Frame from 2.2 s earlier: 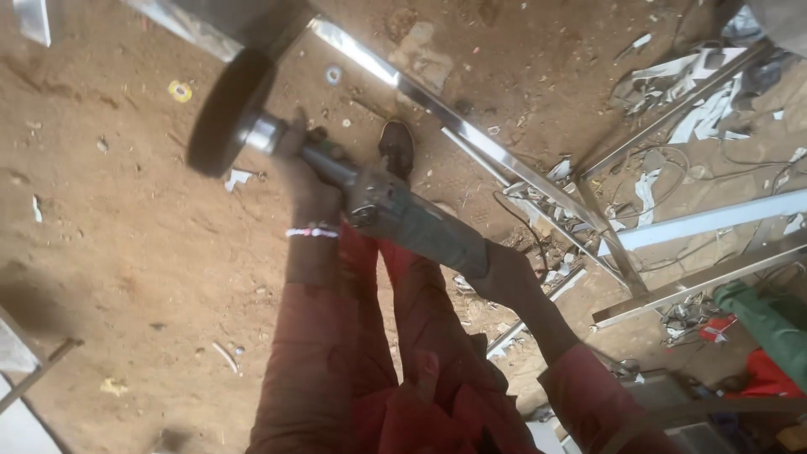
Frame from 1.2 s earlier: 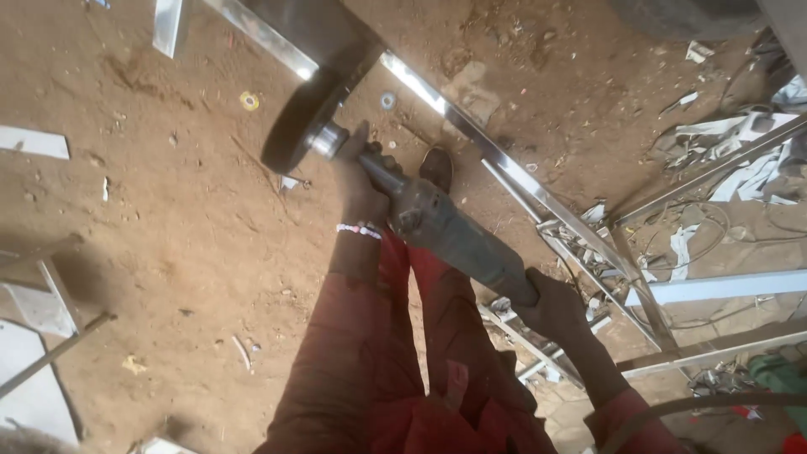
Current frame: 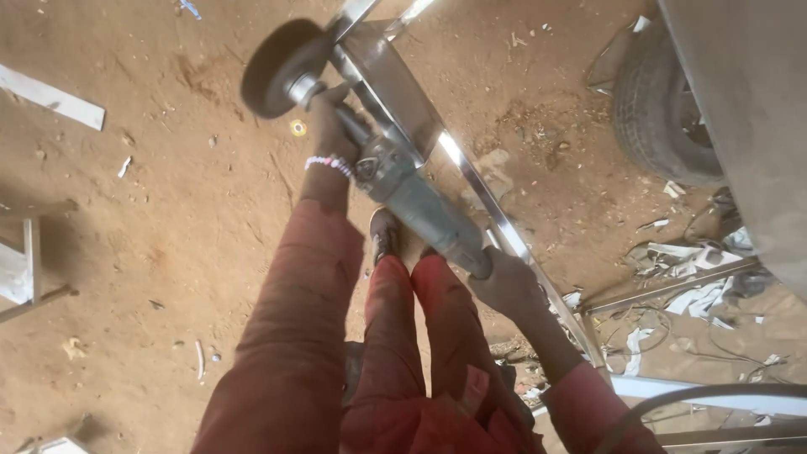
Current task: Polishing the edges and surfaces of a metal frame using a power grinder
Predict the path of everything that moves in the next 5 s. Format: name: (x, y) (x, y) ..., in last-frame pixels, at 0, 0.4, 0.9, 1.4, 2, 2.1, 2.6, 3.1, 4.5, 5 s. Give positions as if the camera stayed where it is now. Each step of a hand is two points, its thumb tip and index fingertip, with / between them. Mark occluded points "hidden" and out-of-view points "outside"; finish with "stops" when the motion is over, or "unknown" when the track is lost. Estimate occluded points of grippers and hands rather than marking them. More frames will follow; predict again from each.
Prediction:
straight grinder with polishing wheel: (381, 168) (405, 176) (424, 165) (349, 193) (426, 162) (411, 172) (399, 173) (473, 144) (326, 269) (314, 272)
left hand: (355, 88)/(332, 93) (374, 91)/(363, 102) (388, 71)/(381, 82) (306, 121)/(298, 135) (389, 76)/(383, 89) (380, 83)/(377, 93) (362, 91)/(346, 92) (422, 55)/(403, 54) (254, 214)/(262, 207) (249, 218)/(259, 211)
right hand: (476, 282)/(484, 273) (488, 286)/(503, 265) (495, 278)/(514, 257) (443, 290)/(462, 267) (515, 285)/(533, 262) (501, 285)/(515, 276) (506, 277)/(512, 266) (566, 275)/(577, 261) (329, 69)/(326, 65) (332, 67)/(334, 71)

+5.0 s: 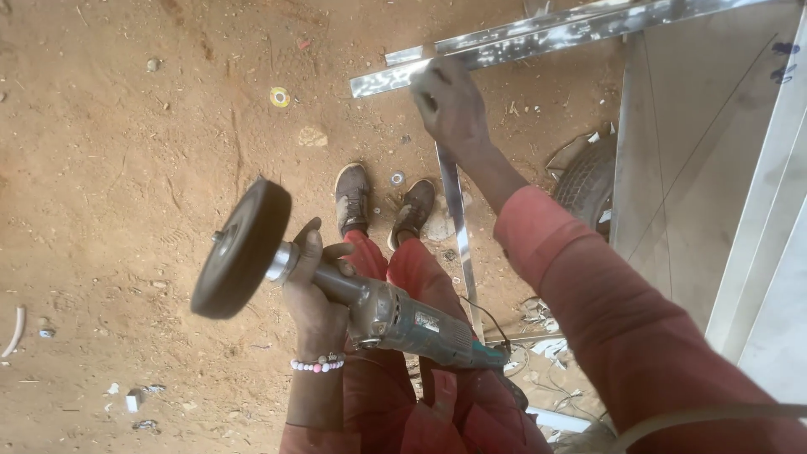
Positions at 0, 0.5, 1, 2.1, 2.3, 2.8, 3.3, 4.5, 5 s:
straight grinder with polishing wheel: (378, 314) (403, 304) (432, 239) (483, 214) (421, 212) (516, 209) (456, 204) outside outside
green polishing compound piece: (426, 96) (404, 260) hidden hidden hidden hidden hidden hidden hidden
left hand: (318, 237)/(316, 224) (375, 204)/(381, 209) (426, 135)/(420, 151) (501, 112)/(486, 124) (419, 116)/(399, 121) (532, 105)/(507, 114) (457, 125)/(435, 133) outside outside
right hand: (423, 96)/(426, 101) (396, 251)/(388, 241) (465, 345)/(485, 342) (483, 335)/(497, 336) (462, 325)/(476, 313) (521, 325)/(536, 315) (506, 324)/(513, 307) (779, 283)/(760, 280) (795, 299)/(781, 305)

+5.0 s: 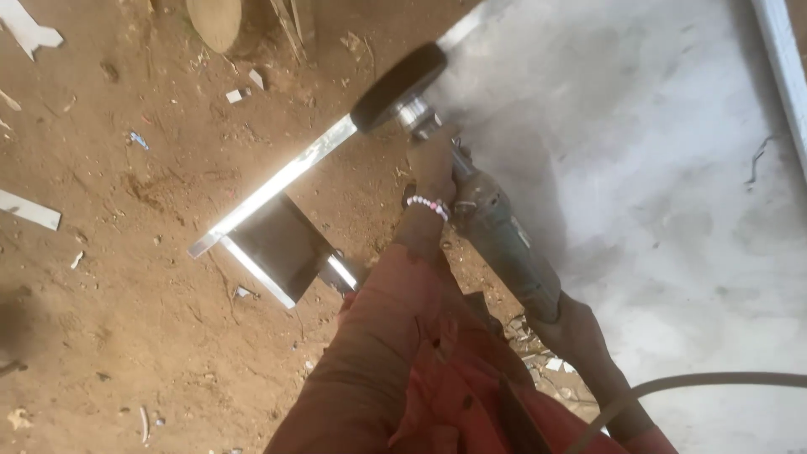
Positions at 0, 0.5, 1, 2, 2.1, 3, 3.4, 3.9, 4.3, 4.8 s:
straight grinder with polishing wheel: (477, 204) (483, 201) (445, 207) (488, 201) (482, 202) (450, 215) (429, 201) (481, 203) (434, 213) (436, 263)
left hand: (463, 126)/(445, 129) (468, 121)/(445, 121) (425, 135)/(406, 140) (466, 124)/(450, 125) (462, 128)/(441, 130) (436, 134)/(414, 136) (416, 124)/(390, 128) (469, 116)/(449, 109) (421, 137)/(408, 146) (391, 169)/(406, 178)
right hand: (525, 318)/(541, 320) (523, 319)/(544, 313) (501, 317)/(522, 307) (543, 311)/(553, 312) (548, 313)/(559, 312) (515, 329)/(525, 328) (496, 322)/(508, 314) (527, 323)/(538, 328) (501, 323)/(507, 318) (429, 190)/(424, 170)

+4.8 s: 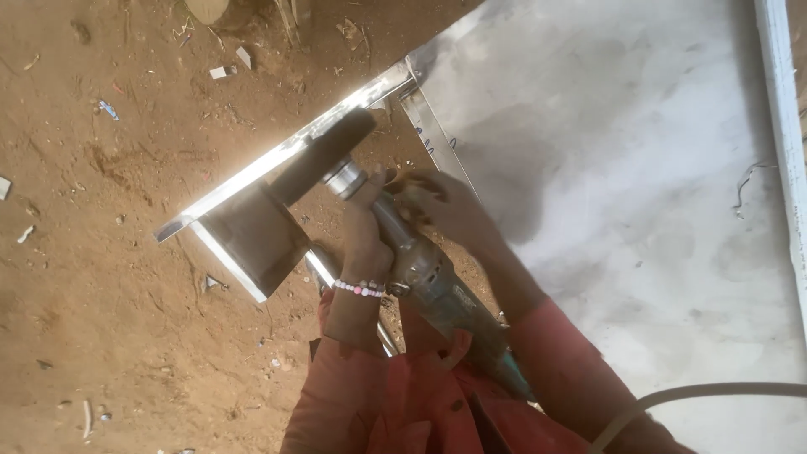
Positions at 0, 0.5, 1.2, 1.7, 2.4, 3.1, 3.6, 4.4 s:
straight grinder with polishing wheel: (420, 267) (381, 287) (347, 298) (342, 307) (342, 311) (360, 306) (380, 264) (439, 211)
green polishing compound piece: hidden (408, 153) (400, 83) (421, 57) (399, 87) (324, 230) hidden hidden
left hand: (381, 166)/(395, 177) (321, 186)/(337, 182) (286, 214)/(306, 207) (282, 224)/(302, 217) (282, 237)/(305, 229) (295, 228)/(311, 211) (332, 173)/(334, 188) (424, 105)/(424, 119)
right hand: (418, 191)/(414, 169) (388, 150)/(395, 131) (403, 71)/(405, 70) (412, 77)/(408, 77) (423, 85)/(414, 78) (323, 217)/(331, 204) (464, 369)/(466, 335) (501, 342)/(510, 335)

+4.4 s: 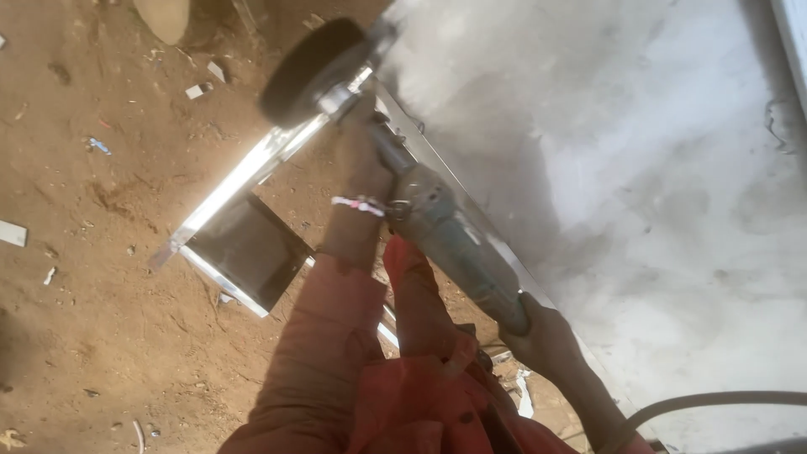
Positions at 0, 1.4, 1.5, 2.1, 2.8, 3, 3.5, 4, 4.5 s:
straight grinder with polishing wheel: (420, 202) (493, 153) (439, 195) (453, 192) (459, 191) (465, 193) (399, 212) (468, 168) (548, 101)
left hand: (381, 90)/(383, 106) (472, 24)/(449, 29) (408, 78)/(393, 90) (416, 73)/(421, 102) (424, 64)/(423, 88) (432, 67)/(428, 81) (358, 104)/(355, 125) (434, 46)/(433, 61) outside
right hand: (508, 330)/(518, 322) (576, 311)/(598, 306) (545, 326)/(554, 313) (540, 333)/(557, 327) (534, 337)/(537, 328) (530, 342)/(531, 326) (498, 337)/(505, 329) (547, 339)/(565, 336) (618, 315)/(647, 321)

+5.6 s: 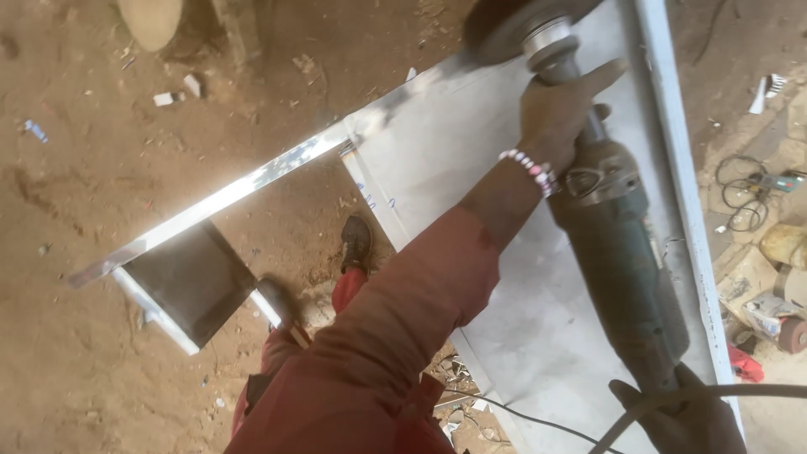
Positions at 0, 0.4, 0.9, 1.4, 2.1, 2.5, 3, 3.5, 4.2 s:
straight grinder with polishing wheel: (596, 187) (565, 195) (330, 271) (369, 271) (164, 335) (248, 308) (402, 260) (364, 262) (219, 315)
left hand: (632, 60)/(596, 70) (585, 81)/(561, 88) (310, 194)/(296, 202) (348, 194)/(343, 193) (138, 281)/(128, 288) (209, 248)/(206, 254) (384, 180)/(379, 181) (346, 187)/(324, 189) (185, 257)/(181, 263)
right hand: (620, 387)/(639, 373) (582, 380)/(605, 383) (421, 394)/(441, 384) (417, 410)/(433, 404) (250, 418)/(266, 395) (324, 420)/(351, 375) (432, 406)/(446, 402) (419, 394)/(432, 375) (302, 404)/(323, 373)

